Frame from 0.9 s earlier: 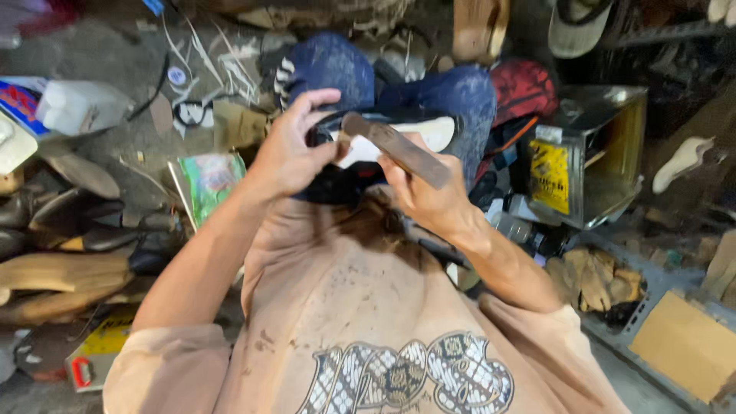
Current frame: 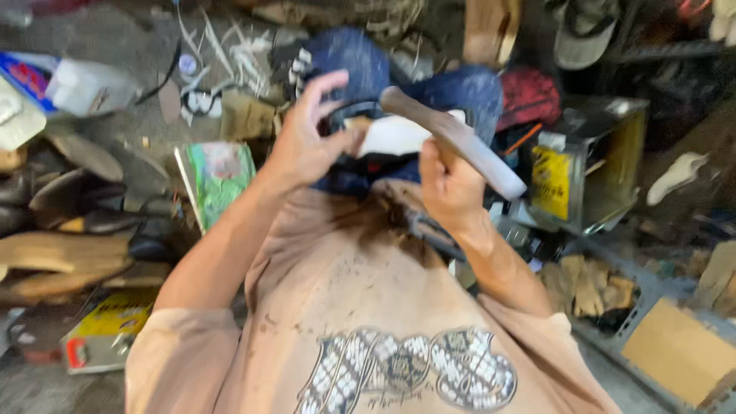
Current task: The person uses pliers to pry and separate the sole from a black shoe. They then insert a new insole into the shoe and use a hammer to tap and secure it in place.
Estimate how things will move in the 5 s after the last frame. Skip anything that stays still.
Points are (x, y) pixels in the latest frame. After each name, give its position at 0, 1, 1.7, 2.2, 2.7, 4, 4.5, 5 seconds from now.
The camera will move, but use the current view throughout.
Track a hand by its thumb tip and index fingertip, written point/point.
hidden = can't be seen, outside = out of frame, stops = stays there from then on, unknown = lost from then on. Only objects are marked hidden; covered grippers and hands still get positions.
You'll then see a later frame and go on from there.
black leather shoe on a wooden last: (391, 136) (421, 136) (410, 125) (399, 121) (369, 111) (359, 112) (355, 109) (372, 117)
cobbler's hammer with wooden handle: (451, 145) (519, 181) (546, 125) hidden hidden hidden hidden hidden
left hand: (363, 134)/(347, 82) (412, 169)/(412, 131) (410, 157)/(396, 122) (410, 218)/(413, 209) (329, 123)/(368, 97) (310, 92)/(370, 86) (311, 90)/(364, 89) (321, 96)/(390, 89)
right hand: (430, 152)/(428, 140) (501, 192)/(498, 189) (522, 133)/(521, 123) unknown

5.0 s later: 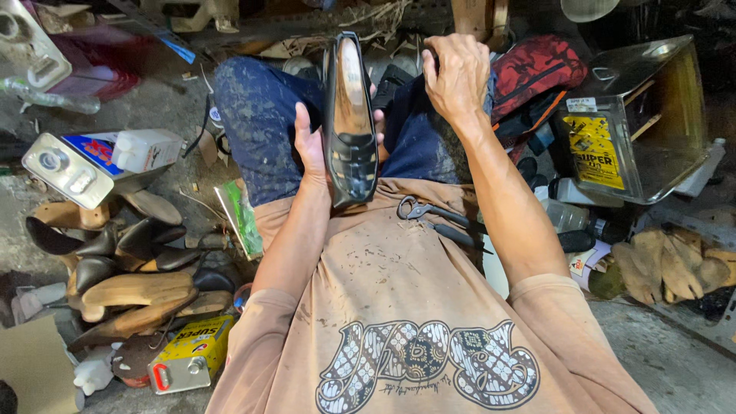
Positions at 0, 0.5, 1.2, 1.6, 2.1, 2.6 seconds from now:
black leather shoe on a wooden last: (350, 120) (355, 126) (350, 120) (349, 122) (350, 107) (321, 114)
left hand: (298, 111)/(363, 90) (304, 117)/(374, 97) (299, 113)/(361, 87) (303, 114)/(366, 107) (301, 103)/(363, 82) (271, 134)/(345, 98)
right hand: (427, 58)/(427, 50) (428, 57)/(429, 52) (428, 58)/(428, 50) (390, 104)/(368, 72) (459, 81)/(467, 51) (452, 77)/(460, 48)

